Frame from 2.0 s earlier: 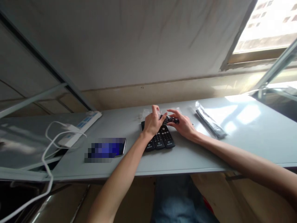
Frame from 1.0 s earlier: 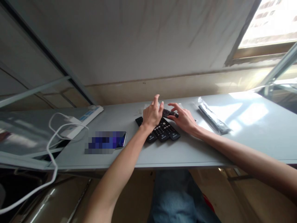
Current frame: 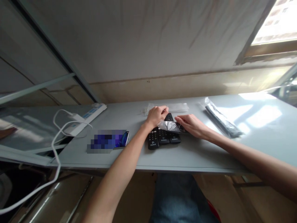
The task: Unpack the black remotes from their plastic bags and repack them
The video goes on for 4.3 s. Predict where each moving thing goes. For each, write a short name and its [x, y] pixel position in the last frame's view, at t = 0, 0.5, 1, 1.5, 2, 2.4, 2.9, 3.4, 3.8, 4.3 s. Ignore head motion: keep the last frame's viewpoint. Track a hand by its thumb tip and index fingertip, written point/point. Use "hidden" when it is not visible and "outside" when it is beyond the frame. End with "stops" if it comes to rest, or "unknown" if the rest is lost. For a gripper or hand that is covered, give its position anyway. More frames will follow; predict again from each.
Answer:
black remote control: [177, 128] [186, 115] [186, 117] [184, 100] [181, 89] [178, 102] [145, 95] [151, 98] [152, 98] [188, 108]
clear plastic bag: [170, 126] [180, 111] [179, 112] [179, 99] [183, 82] [205, 81] [172, 98] [171, 105] stops
left hand: [168, 108]/[168, 115] [177, 109]/[173, 101] [180, 112]/[179, 108] [168, 103]/[167, 99] [173, 105]/[173, 102] [175, 105]/[174, 106] [148, 92]/[148, 98] [153, 97]/[151, 99] [156, 96]/[154, 99] [176, 107]/[172, 114]
right hand: [174, 117]/[185, 125] [183, 107]/[185, 110] [182, 109]/[184, 110] [203, 90]/[200, 97] [198, 56]/[198, 62] [241, 52]/[234, 61] [192, 91]/[188, 94] [184, 97]/[182, 96] [180, 101]/[176, 97] [184, 99]/[188, 109]

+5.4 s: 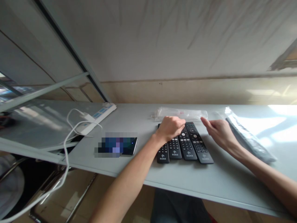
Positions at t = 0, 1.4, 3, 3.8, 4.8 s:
black remote control: [249, 140] [249, 140] [249, 140] [192, 119] [197, 110]
clear plastic bag: [246, 136] [246, 136] [246, 136] [182, 113] [191, 111]
left hand: [183, 124]/[179, 133] [174, 124]/[173, 130] [177, 125]/[175, 130] [188, 119]/[181, 124] [177, 108]/[176, 106]
right hand: [201, 117]/[213, 133] [212, 123]/[205, 127] unknown

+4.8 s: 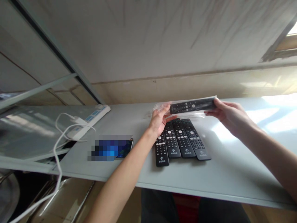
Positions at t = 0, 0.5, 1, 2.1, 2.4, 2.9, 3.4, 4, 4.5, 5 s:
black remote control: [193, 106] [192, 78] [167, 94] [158, 104] [157, 108] [172, 103] [199, 108] [206, 118] [211, 127] [210, 132]
clear plastic bag: [187, 107] [188, 83] hidden [185, 109] [179, 113] [175, 111] stops
left hand: [172, 105]/[171, 104] [171, 104]/[171, 101] [166, 101]/[165, 102] [163, 104]/[161, 101] [162, 105]/[159, 106] [178, 106]/[176, 105] [193, 123]/[185, 129] [180, 121]/[177, 127] [179, 124]/[175, 131] [179, 125]/[174, 132]
right hand: [213, 98]/[208, 103] [211, 31]/[204, 55] unknown

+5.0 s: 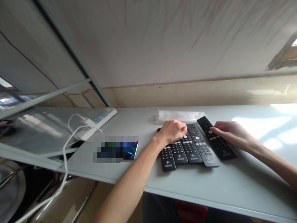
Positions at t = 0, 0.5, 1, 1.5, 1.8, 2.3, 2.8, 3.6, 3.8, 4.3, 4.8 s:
black remote control: [216, 138] [215, 142] [214, 144] [216, 150] [215, 148] [217, 152] stops
clear plastic bag: [180, 116] [180, 116] [180, 116] [180, 116] [180, 116] [180, 116] [182, 114] [176, 107] [172, 109] [191, 125] [192, 118]
left hand: [184, 129]/[179, 136] [189, 128]/[182, 135] [188, 131]/[182, 134] [196, 138]/[183, 135] [193, 130]/[180, 133] [186, 122]/[179, 130] [184, 120]/[178, 130] [189, 121]/[189, 107] [191, 122]/[190, 102] [174, 116]/[189, 100] [172, 117]/[183, 107]
right hand: [209, 128]/[220, 136] [210, 126]/[224, 138] [204, 132]/[226, 140] [205, 139]/[227, 147] [207, 133]/[228, 145] [198, 121]/[189, 115] [201, 128]/[193, 121] [207, 128]/[201, 112] [203, 130]/[192, 119] [202, 134]/[209, 107] [210, 124]/[206, 124]

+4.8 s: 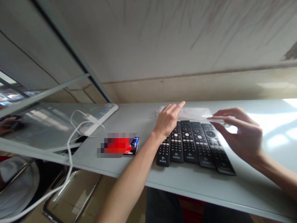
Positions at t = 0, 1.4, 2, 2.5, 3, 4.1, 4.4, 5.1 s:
clear plastic bag: [195, 116] [191, 113] [188, 114] [185, 116] [177, 121] [165, 119] [166, 121] [167, 122]
left hand: [174, 113]/[185, 103] [183, 117]/[188, 109] [184, 115]/[185, 118] [181, 115]/[188, 112] [190, 123]/[190, 125] [177, 122]/[195, 114] [183, 124]/[198, 115] [192, 124]/[191, 124]
right hand: [213, 122]/[209, 121] [210, 122]/[207, 120] [211, 120]/[212, 121] [210, 122]/[207, 123] [210, 126]/[202, 128] [203, 131]/[191, 126] [204, 134]/[192, 131] [203, 138]/[187, 132]

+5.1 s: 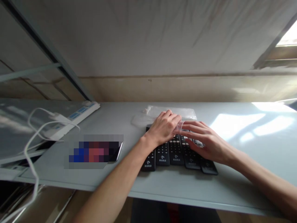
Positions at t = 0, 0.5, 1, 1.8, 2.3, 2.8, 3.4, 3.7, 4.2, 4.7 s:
black remote control: [207, 162] [207, 162] [207, 162] [204, 150] [211, 134] [203, 129] [192, 121] [194, 118] [190, 125] [189, 127]
clear plastic bag: [151, 122] [146, 120] [147, 119] [148, 119] [146, 118] [143, 117] [144, 118] [144, 118] [147, 116] [150, 119]
left hand: [179, 124]/[178, 124] [173, 123]/[175, 121] [173, 122]/[174, 120] [175, 121]/[176, 121] [172, 119]/[173, 120] [171, 119]/[173, 117] [170, 118]/[170, 117] [167, 118]/[169, 118] [168, 122]/[173, 121] [177, 124]/[188, 118]
right hand: [189, 138]/[173, 133] [199, 117]/[195, 109] [195, 118]/[189, 110] [194, 132]/[199, 127] [207, 137]/[208, 125] unknown

